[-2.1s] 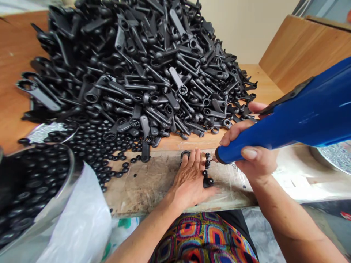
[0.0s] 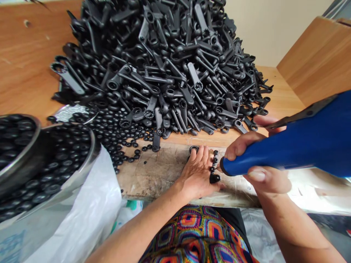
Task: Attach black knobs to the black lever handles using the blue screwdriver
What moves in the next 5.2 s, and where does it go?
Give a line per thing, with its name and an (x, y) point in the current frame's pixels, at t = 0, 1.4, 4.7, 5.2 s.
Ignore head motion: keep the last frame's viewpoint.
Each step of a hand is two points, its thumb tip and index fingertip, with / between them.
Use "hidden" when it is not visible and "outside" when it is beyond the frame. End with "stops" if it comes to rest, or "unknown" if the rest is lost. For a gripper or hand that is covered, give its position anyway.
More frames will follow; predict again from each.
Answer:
blue electric screwdriver: (293, 141) (300, 150) (341, 105) (341, 105)
bunch of black handles with knobs: (212, 167) (212, 166) hidden outside
black lever handle: hidden hidden (236, 129) (218, 143)
right hand: (249, 172)/(259, 120) (227, 186)/(238, 135) (247, 134)/(245, 133) unknown

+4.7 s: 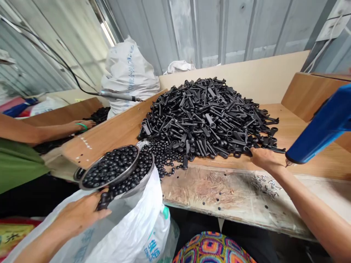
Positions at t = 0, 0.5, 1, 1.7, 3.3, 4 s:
black lever handle: (248, 153) (232, 163) (213, 176) (208, 196) (208, 196) (214, 187)
small black knob: hidden hidden hidden hidden (218, 192) (224, 187)

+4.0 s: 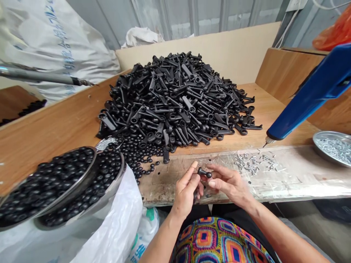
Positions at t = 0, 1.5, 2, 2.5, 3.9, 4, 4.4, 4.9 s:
black lever handle: (199, 178) (208, 159) stops
black lever handle: (166, 155) (172, 199) (166, 203) (161, 207) (187, 191) (188, 191) (196, 192) (200, 191)
small black knob: (209, 175) (217, 155) stops
left hand: (198, 176)/(195, 163) (162, 201)/(162, 192) (158, 204)/(170, 200) (170, 205)/(173, 204) (193, 192)/(193, 182) (194, 192)/(194, 183) (196, 192)/(196, 178) (201, 194)/(197, 178)
right hand: (210, 181)/(205, 171) (179, 160)/(178, 164) (162, 156)/(161, 161) (156, 170)/(154, 170) (206, 195)/(199, 192) (207, 192)/(201, 188) (213, 188)/(206, 188) (214, 187)/(210, 190)

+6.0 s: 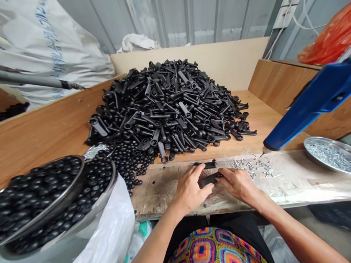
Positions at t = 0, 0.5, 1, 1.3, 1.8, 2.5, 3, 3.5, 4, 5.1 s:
black lever handle: (162, 151) (162, 151) (162, 151) (160, 151) (114, 224) (124, 236) (181, 202) (188, 201) (187, 200) (201, 207)
small black knob: hidden hidden hidden hidden hidden hidden (198, 200) (205, 197) (201, 196) (213, 206)
left hand: (208, 185)/(205, 166) (202, 184)/(204, 171) (161, 192)/(167, 186) (157, 188)/(161, 183) (120, 214)/(126, 202) (134, 227)/(140, 216) (189, 203)/(187, 191) (191, 202)/(193, 189) (190, 200)/(189, 187) (200, 210)/(198, 192)
right hand: (219, 177)/(220, 178) (208, 168)/(206, 167) (165, 162)/(166, 165) (163, 162)/(167, 167) (137, 202)/(140, 202) (142, 189)/(142, 190) (198, 209)/(194, 206) (208, 200)/(201, 197) (204, 196)/(198, 198) (217, 202)/(211, 208)

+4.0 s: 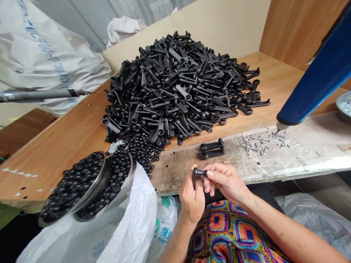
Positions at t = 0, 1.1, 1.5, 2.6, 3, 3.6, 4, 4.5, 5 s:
black lever handle: (211, 146) (211, 146) (211, 146) (214, 144) (201, 146) stops
black lever handle: (211, 154) (211, 154) (211, 154) (217, 151) (201, 152) stops
black lever handle: (195, 178) (209, 183) (216, 181) (219, 156) (202, 158) stops
black lever handle: hidden hidden hidden hidden hidden (240, 111) (170, 180) (172, 200) (166, 199)
small black knob: (220, 141) (220, 141) (220, 141) (219, 140) (205, 141) stops
small black knob: (222, 149) (222, 149) (222, 149) (220, 146) (207, 148) stops
small black knob: (206, 173) (218, 181) (225, 178) (221, 152) (208, 154) stops
left hand: (197, 177)/(196, 166) (208, 185)/(204, 170) (215, 179)/(209, 164) (221, 160)/(217, 143) (212, 158)/(206, 145) (200, 155)/(193, 142) (175, 170)/(183, 167) (175, 197)/(181, 194) (173, 192)/(179, 189)
right hand: (208, 173)/(203, 175) (221, 177)/(216, 182) (228, 172)/(228, 183) (223, 155)/(227, 157) unknown

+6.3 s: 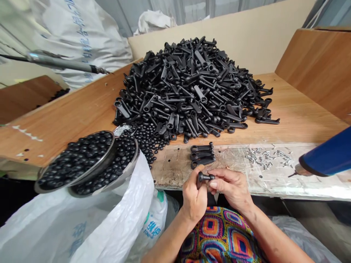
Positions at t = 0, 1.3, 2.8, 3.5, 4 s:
black lever handle: (200, 180) (208, 169) stops
small black knob: (212, 178) (216, 165) (219, 168) hidden hidden
left hand: (203, 179)/(204, 167) (213, 173)/(205, 146) (223, 178)/(211, 149) (203, 156)/(199, 142) (200, 153)/(200, 146)
right hand: (211, 185)/(209, 176) (216, 164)/(220, 167) unknown

